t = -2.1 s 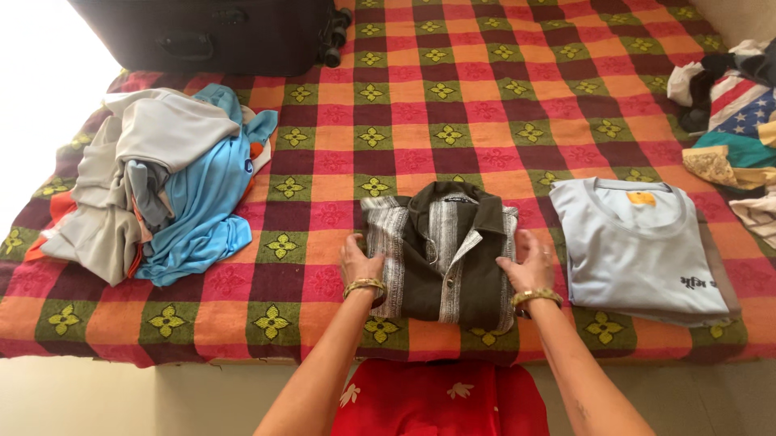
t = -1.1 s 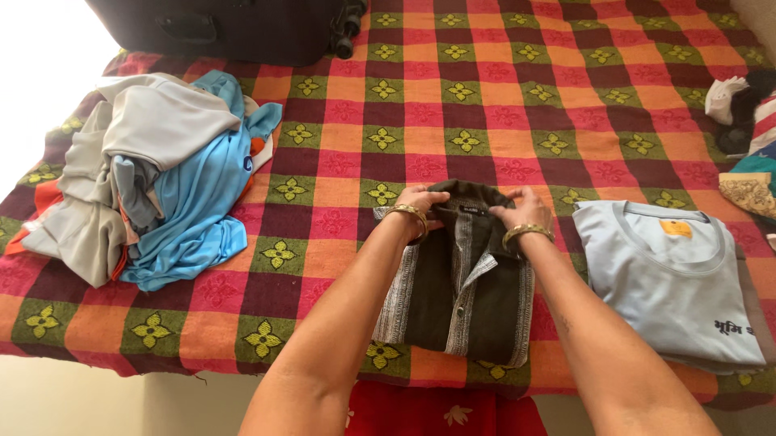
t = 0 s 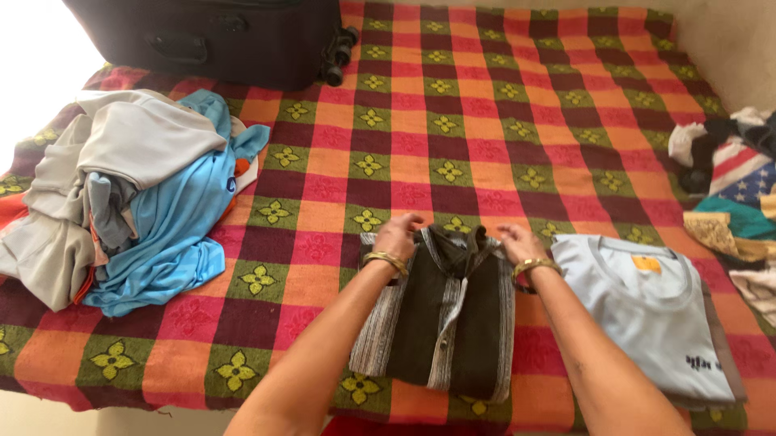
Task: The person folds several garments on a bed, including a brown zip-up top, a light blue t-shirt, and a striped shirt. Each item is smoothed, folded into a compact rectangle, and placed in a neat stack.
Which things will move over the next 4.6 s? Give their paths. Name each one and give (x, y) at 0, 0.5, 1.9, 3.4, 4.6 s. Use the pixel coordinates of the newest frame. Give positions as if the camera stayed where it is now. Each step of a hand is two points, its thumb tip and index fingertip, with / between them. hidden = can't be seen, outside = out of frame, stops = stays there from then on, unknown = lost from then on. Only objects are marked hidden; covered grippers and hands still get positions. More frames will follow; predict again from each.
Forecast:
left hand: (405, 232)/(419, 220) (425, 220)/(432, 224) (411, 252)/(402, 229) (411, 213)/(405, 215) (410, 258)/(409, 249)
right hand: (503, 235)/(498, 226) (479, 220)/(483, 230) (523, 245)/(517, 250) (485, 242)/(506, 238) (495, 250)/(493, 246)

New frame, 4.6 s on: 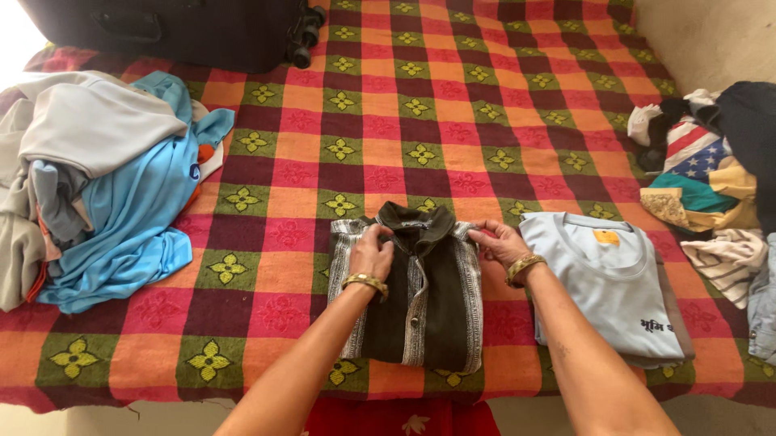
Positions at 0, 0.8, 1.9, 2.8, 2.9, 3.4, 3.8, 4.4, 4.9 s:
dark olive and white striped collared shirt: (410, 291) (416, 297) (417, 282) (418, 282) (411, 284) (415, 287) (412, 286) (407, 274) (405, 275)
left hand: (389, 242)/(388, 233) (335, 227)/(338, 217) (372, 202)/(373, 198) (355, 232)/(350, 234) (349, 238)/(340, 240) (378, 228)/(397, 215) (404, 220)/(398, 205) (418, 284)/(402, 275) (404, 281)/(397, 285)
right hand: (471, 232)/(470, 228) (423, 195)/(425, 211) (432, 193)/(427, 195) (476, 200)/(474, 192) (491, 209)/(488, 208) (450, 231)/(464, 210) (423, 217)/(439, 195) (480, 305)/(474, 304) (456, 342)/(451, 345)

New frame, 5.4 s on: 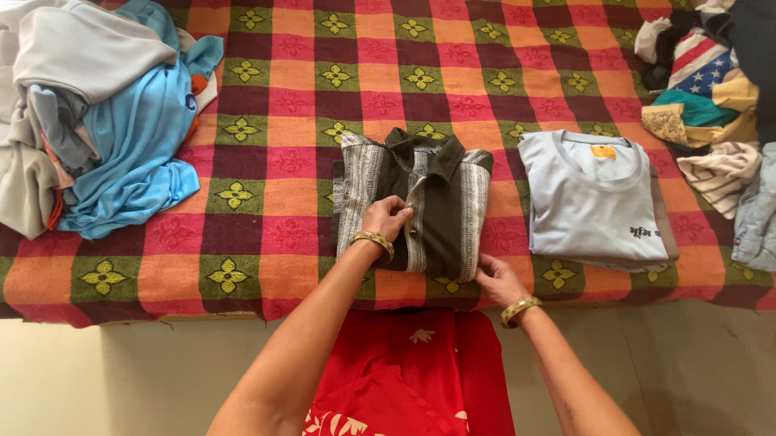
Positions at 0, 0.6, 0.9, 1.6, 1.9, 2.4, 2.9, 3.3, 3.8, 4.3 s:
left hand: (411, 211)/(405, 214) (358, 248)/(351, 242) (349, 246)/(340, 237) (438, 244)/(432, 244) (427, 269)/(438, 244) (423, 264)/(430, 260) (425, 268)/(429, 266) (457, 282)/(455, 262) (460, 258)/(453, 257) (453, 256)/(450, 254)
right hand: (472, 267)/(466, 255) (481, 268)/(482, 263) (480, 258)/(483, 253) (473, 259)/(471, 253) (469, 267)/(462, 262) (468, 268)/(466, 260) (486, 265)/(485, 268) (472, 269)/(470, 264) (473, 271)/(477, 269) (468, 257)/(468, 252)

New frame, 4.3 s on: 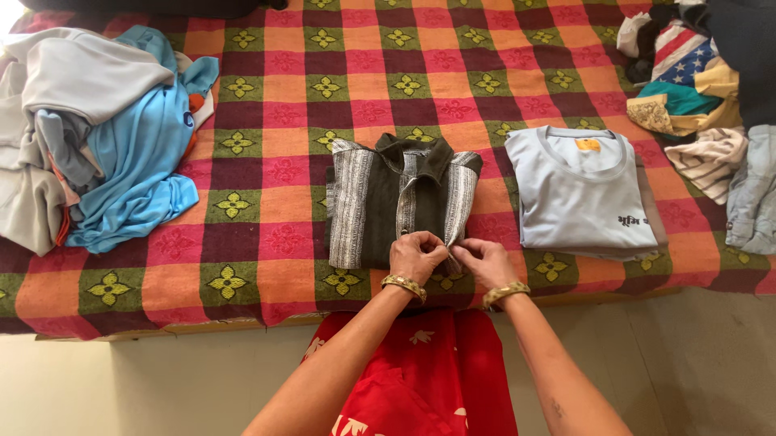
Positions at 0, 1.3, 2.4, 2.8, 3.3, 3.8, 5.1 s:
dark olive and white striped collared shirt: (403, 205) (405, 208) (404, 206) (403, 207) (404, 207) (410, 209) (534, 162)
left hand: (443, 250)/(440, 248) (399, 253)/(410, 242) (387, 263)/(395, 255) (388, 263)/(396, 254) (389, 263)/(395, 255) (426, 261)/(421, 226) (471, 156)/(470, 140)
right hand: (458, 250)/(459, 247) (456, 273)/(450, 260) (465, 266)/(472, 266) (479, 248)/(473, 255) (474, 277)/(477, 278) (432, 245)/(447, 211) (578, 159)/(597, 138)

